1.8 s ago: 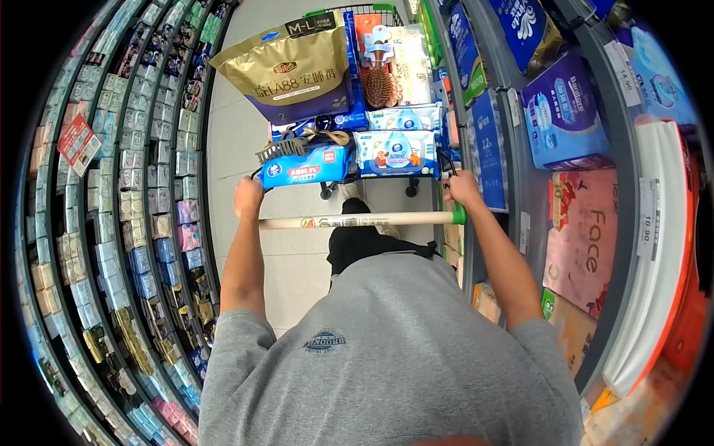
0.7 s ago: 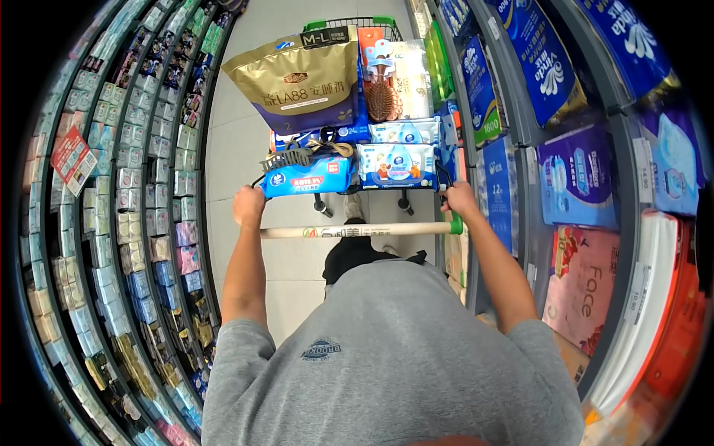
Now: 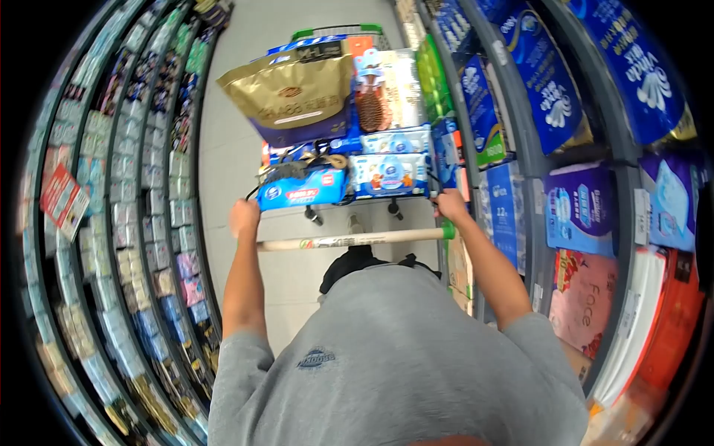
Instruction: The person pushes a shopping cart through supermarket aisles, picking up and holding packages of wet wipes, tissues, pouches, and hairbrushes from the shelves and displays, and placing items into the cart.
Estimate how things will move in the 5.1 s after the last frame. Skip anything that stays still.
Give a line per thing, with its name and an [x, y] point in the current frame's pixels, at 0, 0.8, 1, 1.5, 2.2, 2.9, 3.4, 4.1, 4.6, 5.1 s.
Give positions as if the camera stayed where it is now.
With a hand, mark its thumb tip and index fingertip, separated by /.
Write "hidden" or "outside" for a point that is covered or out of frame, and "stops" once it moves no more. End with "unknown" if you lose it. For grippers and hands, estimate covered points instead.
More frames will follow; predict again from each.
shopping cart with green trim: [346, 158] [316, 113] [322, 102] [329, 81] [354, 32] outside outside outside outside outside
left hand: [250, 203]/[247, 206] [232, 162]/[228, 167] [233, 156]/[229, 160] [237, 142]/[234, 146] [254, 98]/[250, 106] [272, 62]/[268, 71] [277, 43]/[271, 52] [287, 21]/[281, 29] [290, 13]/[286, 19] outside/[285, 9]
right hand: [439, 198]/[434, 201] [412, 168]/[412, 173] [413, 163]/[413, 170] [419, 154]/[417, 158] [425, 105]/[425, 110] [427, 60]/[427, 65] [424, 43]/[424, 49] [422, 23]/[421, 27] [419, 12]/[419, 17] [417, 11]/[418, 15]

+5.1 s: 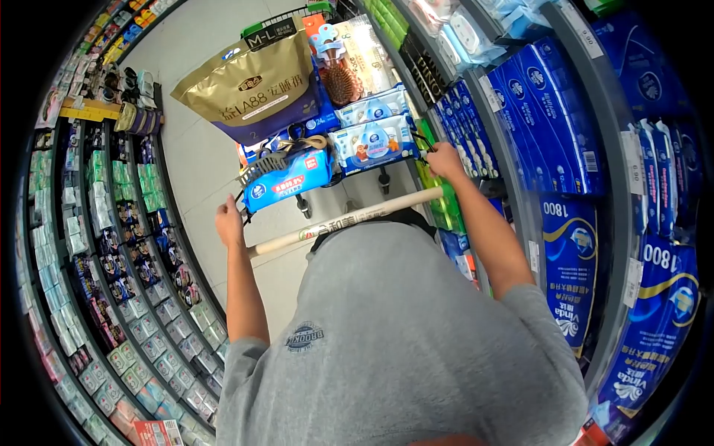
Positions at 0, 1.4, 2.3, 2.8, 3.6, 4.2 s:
shopping cart with green trim: [327, 136] [353, 123] stops
blue and white wet wipes pack: [374, 145] [370, 141] [667, 112] [677, 179] stops
left hand: [229, 195]/[231, 206] [358, 172]/[352, 157] [655, 112]/[659, 90] [681, 173]/[683, 154] [644, 170]/[656, 165] [363, 153]/[341, 139]
right hand: [430, 158]/[431, 159] [397, 155]/[406, 141] [683, 186]/[688, 194] [683, 237]/[689, 239] [667, 222]/[676, 223] [419, 131]/[424, 114]

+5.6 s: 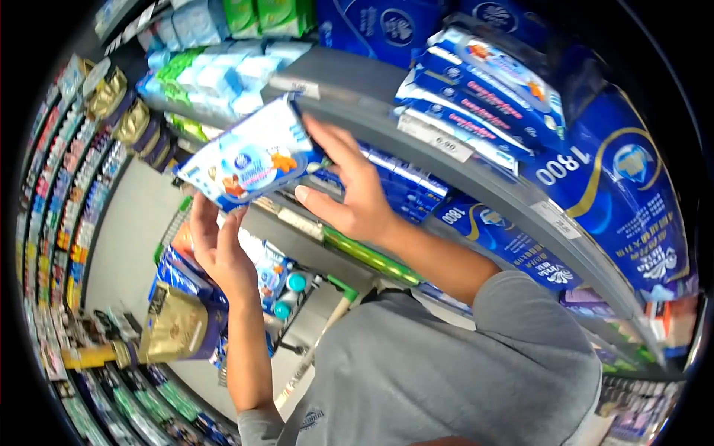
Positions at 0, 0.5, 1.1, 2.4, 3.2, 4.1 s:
blue and white wet wipes pack: [251, 156] [521, 9] [525, 28] hidden hidden hidden
blue and white wet wipes pack: [269, 277] [269, 277] [269, 277] [269, 277] [266, 279] [263, 204]
left hand: [228, 214]/[207, 186] [429, 15]/outside [480, 21]/[482, 18] [287, 320]/[269, 316] [268, 307]/[260, 304] [243, 239]/[231, 229]
right hand: [304, 191]/[312, 123] [512, 51]/[531, 23] [516, 60]/[535, 39] [305, 267]/[304, 251] [276, 265]/[275, 256] [297, 212]/[300, 174]

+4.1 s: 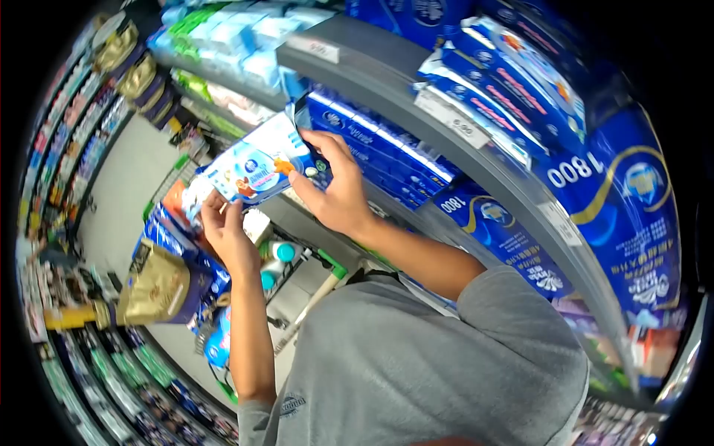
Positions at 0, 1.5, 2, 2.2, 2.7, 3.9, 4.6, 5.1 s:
shopping cart with green trim: [229, 279] [229, 279] [229, 279] [229, 279] [231, 286] [224, 271] [201, 284] [187, 286]
blue and white wet wipes pack: [261, 164] [538, 52] [538, 52] [538, 52] [538, 52] [538, 52] hidden hidden
left hand: [236, 199]/[224, 188] [486, 53]/[505, 17] [338, 125]/[333, 93] [268, 252]/[261, 236] [231, 378]/[213, 380] [224, 372]/[220, 378] [204, 366]/[207, 370] [200, 356]/[206, 365]
right hand: [298, 175]/[306, 135] [547, 137]/[572, 114] [362, 160]/[360, 144] [329, 241]/[332, 230] [318, 255]/[317, 253] [306, 240]/[305, 239] [282, 244]/[281, 246] [264, 234]/[263, 236]

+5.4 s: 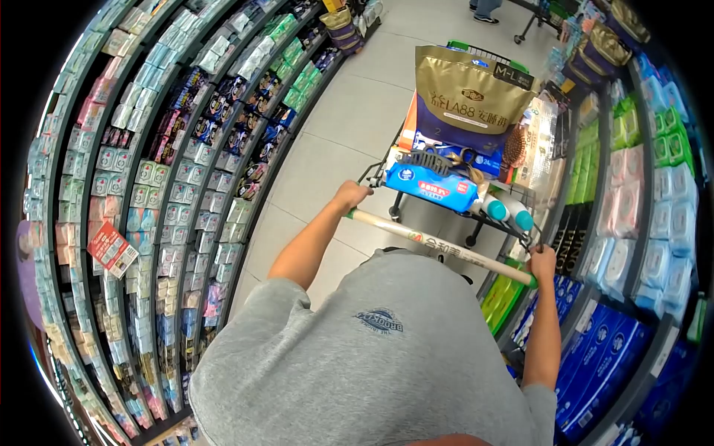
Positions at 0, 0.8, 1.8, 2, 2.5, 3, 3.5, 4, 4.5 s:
shopping cart with green trim: [465, 169] [436, 134] [398, 67] [391, 59] [377, 36] [375, 23] [382, 9] [393, 7] outside
left hand: [373, 193]/[361, 198] [361, 180]/[356, 190] [337, 121]/[332, 128] [331, 110]/[327, 118] [325, 78]/[321, 84] [329, 57]/[327, 62] [337, 40]/[335, 44] [341, 26]/[340, 30] [344, 22]/[343, 25]
right hand: [535, 250]/[533, 252] [530, 197]/[533, 200] [502, 136]/[506, 138] [495, 133]/[500, 135] [474, 107]/[478, 109] [466, 87]/[468, 88] [465, 73]/[471, 75] [481, 84]/[488, 86] [464, 55]/[470, 56]

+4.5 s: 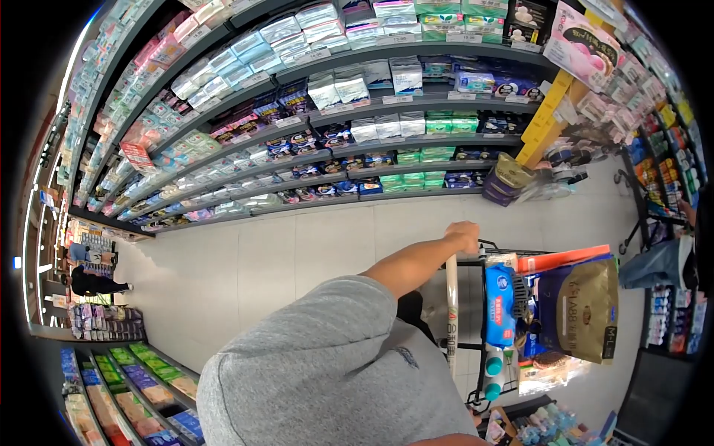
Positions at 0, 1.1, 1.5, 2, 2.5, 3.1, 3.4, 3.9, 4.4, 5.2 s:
shopping cart with green trim: [524, 318] [553, 285] [566, 266] [571, 258] [577, 248] [577, 255] [591, 244] stops
gold and purple pouch: [577, 310] [577, 310] [577, 310] [577, 310] [577, 310] [577, 310] [577, 310] [600, 292] [585, 200] [498, 166]
left hand: [470, 247]/[469, 242] [503, 206]/[501, 203] [514, 194]/[511, 191] [523, 189]/[520, 185] [533, 186]/[529, 181] [539, 187]/[536, 184] [580, 187]/[584, 175] [619, 220]/[620, 211] [599, 156]/[597, 149] [527, 123]/[522, 127]
right hand: [469, 406]/[471, 411] [491, 380]/[490, 386] [509, 369]/[508, 375] [529, 354]/[526, 358] [544, 336]/[541, 339] [545, 340]/[543, 344] [605, 315]/[601, 326] [637, 265]/[641, 266] [639, 179]/[642, 177] [550, 148]/[550, 148]

